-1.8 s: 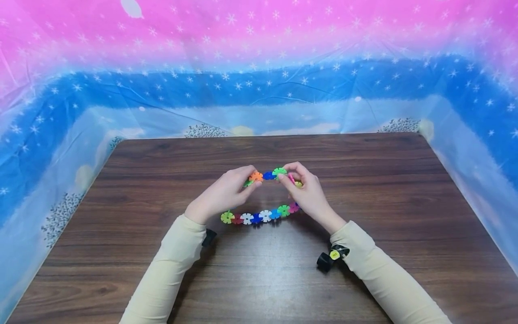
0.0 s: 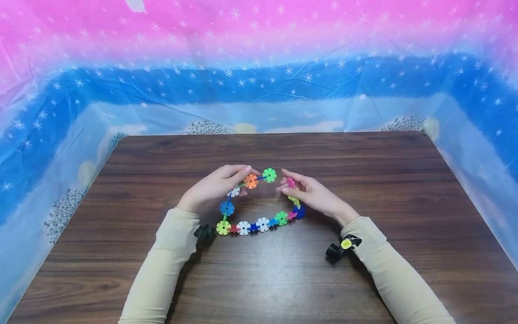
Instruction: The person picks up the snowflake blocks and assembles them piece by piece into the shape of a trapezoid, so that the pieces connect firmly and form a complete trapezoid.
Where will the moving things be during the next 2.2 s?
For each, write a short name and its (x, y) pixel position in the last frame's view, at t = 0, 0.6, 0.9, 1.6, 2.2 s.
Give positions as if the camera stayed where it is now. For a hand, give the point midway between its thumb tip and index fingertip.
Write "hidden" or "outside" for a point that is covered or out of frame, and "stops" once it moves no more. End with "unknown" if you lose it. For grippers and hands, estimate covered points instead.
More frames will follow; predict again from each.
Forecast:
chain of colorful snowflake blocks: (263, 224) (268, 249) (266, 255) (263, 256) (262, 256)
left hand: (251, 172) (254, 185) (258, 190) (259, 191) (263, 194)
right hand: (276, 179) (272, 184) (270, 194) (271, 197) (271, 199)

